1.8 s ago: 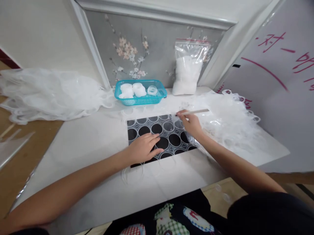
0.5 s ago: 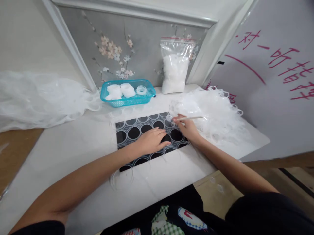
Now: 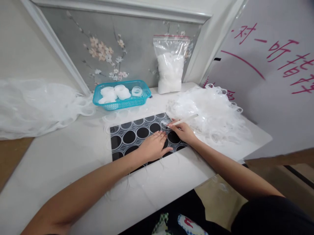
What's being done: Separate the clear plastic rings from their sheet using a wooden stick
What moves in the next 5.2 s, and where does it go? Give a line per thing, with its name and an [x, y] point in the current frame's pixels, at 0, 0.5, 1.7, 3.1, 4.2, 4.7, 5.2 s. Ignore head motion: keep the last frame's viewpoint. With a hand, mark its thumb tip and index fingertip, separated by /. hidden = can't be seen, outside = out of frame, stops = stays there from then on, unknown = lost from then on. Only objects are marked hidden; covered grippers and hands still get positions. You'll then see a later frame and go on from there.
pale stick tool with dark tip: [182, 120] [197, 88] [185, 99] [172, 121] [171, 123] [169, 125] [180, 94]
left hand: [172, 149]/[167, 136] [173, 150]/[167, 136] [174, 153]/[167, 136] [159, 134]/[158, 132] outside [162, 153]/[161, 144] [160, 157]/[159, 143]
right hand: [169, 124]/[169, 132] [187, 93]/[188, 94] [179, 106]/[174, 106] [162, 122]/[160, 124] [156, 129]/[155, 132] [156, 130]/[155, 133] [169, 103]/[167, 105]

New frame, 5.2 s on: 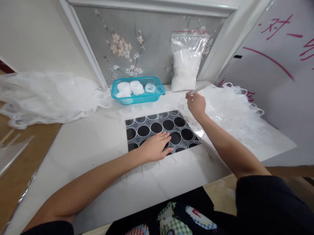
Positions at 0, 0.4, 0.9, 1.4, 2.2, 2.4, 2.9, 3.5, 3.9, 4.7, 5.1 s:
pale stick tool with dark tip: [196, 91] [184, 112] [170, 122] [167, 135] [179, 89] [186, 83] [187, 80] [160, 105] [156, 108] [176, 95] [155, 122]
bunch of clear plastic rings: hidden hidden hidden hidden hidden hidden hidden [155, 122] [151, 126] [166, 115] hidden
left hand: [173, 150]/[171, 138] [159, 153]/[157, 139] [159, 155]/[157, 140] [159, 155]/[157, 140] [158, 155]/[156, 141] [158, 155]/[156, 141] [155, 129]/[152, 116] [146, 122]/[146, 117] [142, 118]/[144, 122] [145, 133]/[145, 127] [143, 153]/[146, 146]
right hand: [184, 100]/[182, 102] [175, 108]/[175, 110] [155, 129]/[156, 132] [157, 136]/[154, 137] [168, 99]/[169, 102] [173, 94]/[172, 97] [168, 89]/[169, 96] [154, 107]/[153, 112] [151, 109]/[150, 114] [166, 99]/[156, 106] [143, 134]/[144, 135]

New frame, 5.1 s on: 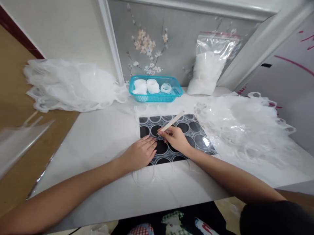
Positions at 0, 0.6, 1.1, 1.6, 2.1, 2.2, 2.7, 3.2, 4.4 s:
pale stick tool with dark tip: [172, 122] [172, 125] [192, 92] [176, 110] [157, 125] [157, 125] [176, 90] [184, 93] [201, 96]
bunch of clear plastic rings: hidden hidden hidden [168, 121] hidden hidden hidden [171, 116] [179, 119]
left hand: [156, 152]/[158, 145] [157, 152]/[157, 144] [155, 154]/[158, 145] [159, 163]/[150, 145] [160, 163]/[150, 146] [160, 164]/[150, 146] [156, 160]/[150, 147] [160, 104]/[159, 103] [173, 99]/[170, 110]
right hand: [158, 132]/[158, 133] [159, 133]/[158, 134] [178, 104]/[176, 106] [165, 111]/[165, 112] [145, 135]/[145, 136] [145, 136]/[145, 137] [159, 98]/[158, 101] [175, 89]/[171, 94] [189, 107]/[180, 111]

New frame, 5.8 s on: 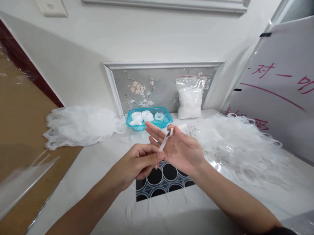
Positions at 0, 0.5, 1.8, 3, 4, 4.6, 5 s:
pale stick tool with dark tip: [176, 129] [210, 126] [200, 175] [178, 175] [187, 155] [212, 166] [225, 191]
clear plastic sheet of rings: [164, 177] [164, 177] [164, 177] [164, 177] [164, 177] [164, 177] [171, 169]
bunch of clear plastic rings: [163, 144] [171, 145] [150, 153] [144, 153] hidden hidden hidden
left hand: [165, 152]/[165, 161] [163, 159]/[164, 169] [149, 175]/[144, 190] [149, 145]/[156, 143] [138, 124]/[135, 122] [146, 151]/[146, 151] [135, 232]/[120, 229]
right hand: [174, 126]/[170, 132] [211, 115]/[176, 139] [197, 221]/[185, 209] [154, 213]/[146, 210] [172, 162]/[170, 163] [203, 180]/[199, 180] [233, 217]/[231, 219]

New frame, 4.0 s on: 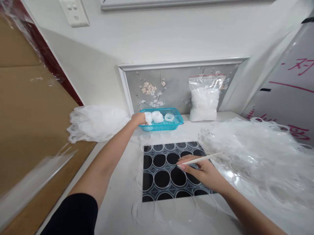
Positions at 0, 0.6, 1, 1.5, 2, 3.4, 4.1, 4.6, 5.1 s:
pale stick tool with dark tip: [198, 160] [227, 176] [243, 207] [256, 146] [269, 83] [157, 154] [177, 151] [176, 157] [195, 133]
clear plastic sheet of rings: [174, 171] [174, 171] [179, 173] [178, 165] [176, 157] [177, 165] stops
left hand: [148, 124]/[145, 121] [155, 151]/[154, 151] [140, 231]/[126, 224] unknown
right hand: [181, 166]/[178, 166] [216, 190]/[210, 189] outside unknown

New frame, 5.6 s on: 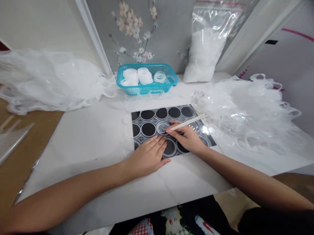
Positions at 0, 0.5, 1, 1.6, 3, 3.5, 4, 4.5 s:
pale stick tool with dark tip: [184, 124] [207, 95] [193, 124] [206, 101] [219, 125] [216, 127] [272, 75] [209, 113]
left hand: [171, 161]/[167, 143] [169, 163]/[165, 143] [183, 157]/[178, 139] [181, 158]/[177, 140] [197, 157]/[191, 137] [197, 156]/[192, 137] [183, 126]/[181, 118] [133, 116]/[129, 120]
right hand: [168, 129]/[165, 131] [190, 102]/[182, 103] [182, 128]/[178, 129] [199, 108]/[192, 108] [198, 128]/[193, 131] [197, 130]/[192, 133] [244, 85]/[239, 85] [200, 117]/[199, 119]

